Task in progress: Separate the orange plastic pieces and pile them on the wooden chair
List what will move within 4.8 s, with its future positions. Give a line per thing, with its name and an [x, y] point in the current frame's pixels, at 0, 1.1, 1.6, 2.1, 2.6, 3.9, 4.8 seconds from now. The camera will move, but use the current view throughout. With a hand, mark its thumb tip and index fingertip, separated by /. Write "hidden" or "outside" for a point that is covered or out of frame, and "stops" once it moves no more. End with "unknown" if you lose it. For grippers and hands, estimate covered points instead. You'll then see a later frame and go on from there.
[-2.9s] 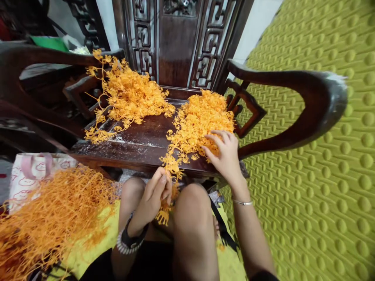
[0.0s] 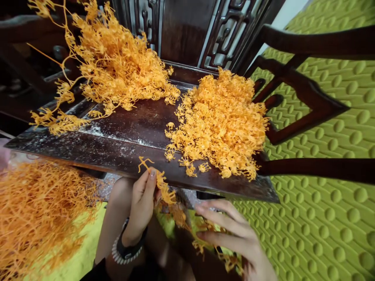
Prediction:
orange plastic flower branch: hidden [156, 195] [169, 198] [160, 212] [165, 207] [160, 227] [157, 202]
handful of orange plastic florets: hidden hidden hidden [186, 198] [200, 211] [199, 219] [269, 120]
right hand: outside/[201, 241] [163, 196]/[169, 204] [181, 199]/[185, 203] [191, 199]/[186, 206] [195, 210]/[191, 218] [202, 209]/[204, 225] [271, 124]/[269, 107]

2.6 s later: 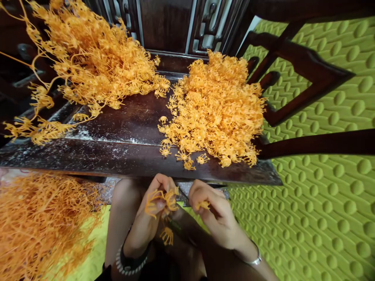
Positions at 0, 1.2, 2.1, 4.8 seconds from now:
orange plastic flower branch: [165, 206] [164, 226] [157, 201] [178, 215]
handful of orange plastic florets: [202, 205] [201, 214] [266, 101] hidden
left hand: [170, 194]/[168, 194] [134, 200]/[149, 222] [147, 178]/[142, 203] [127, 195]/[141, 192]
right hand: [196, 205]/[193, 214] [203, 204]/[208, 219] [268, 104]/[265, 86] [204, 208]/[189, 226]

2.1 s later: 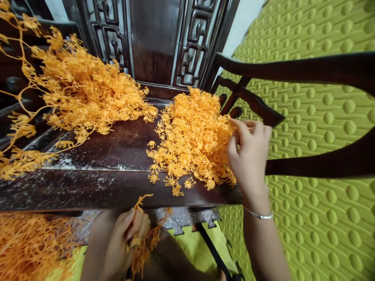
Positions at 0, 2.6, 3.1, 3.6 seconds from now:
orange plastic flower branch: [144, 234] [166, 250] [172, 255] outside
left hand: [133, 208]/[127, 240] [111, 235]/[127, 227] [105, 248]/[125, 243] unknown
right hand: [235, 134]/[231, 120] [190, 239]/[177, 262] [256, 244]/[249, 189] outside

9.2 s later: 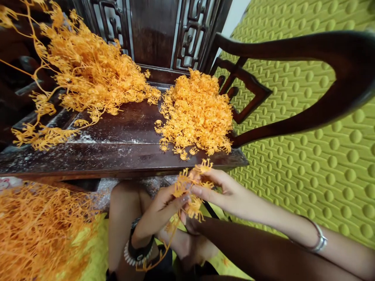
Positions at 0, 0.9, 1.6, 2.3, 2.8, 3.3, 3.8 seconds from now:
orange plastic flower branch: [187, 197] [181, 188] [178, 181] [180, 201] [146, 195] [168, 198] [174, 198]
handful of orange plastic florets: hidden [205, 194] [209, 198] [214, 202] [261, 206] [231, 201] [210, 197]
left hand: [187, 195]/[192, 201] [191, 194]/[192, 206] [186, 187]/[185, 204] [191, 219]/[186, 232] [149, 208]/[148, 227] [173, 216]/[164, 235] [184, 214]/[175, 234]
right hand: [193, 190]/[190, 187] [194, 209]/[194, 201] [190, 188]/[195, 185] [195, 216]/[213, 226] [252, 195]/[259, 200] [198, 186]/[191, 198] [187, 211]/[181, 209]

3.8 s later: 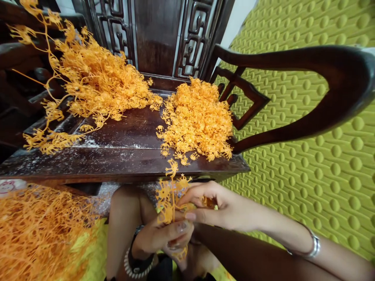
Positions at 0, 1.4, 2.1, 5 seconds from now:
orange plastic flower branch: [173, 203] [166, 217] [169, 205] [167, 206]
handful of orange plastic florets: [209, 202] [199, 218] [191, 198] hidden
right hand: [186, 217]/[180, 215] [189, 227]/[200, 234] [184, 199]/[179, 205] [191, 152]/[184, 168]

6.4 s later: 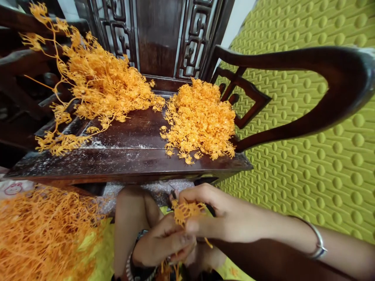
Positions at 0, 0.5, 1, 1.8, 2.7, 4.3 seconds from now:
orange plastic flower branch: [186, 221] hidden hidden [187, 193] [264, 230] [185, 237]
handful of orange plastic florets: [227, 160] [266, 136] [216, 95] hidden hidden hidden
right hand: [181, 217]/[196, 224] [249, 130]/[278, 164] [213, 93]/[220, 101] [196, 100]/[205, 101] [203, 167]/[201, 195] unknown

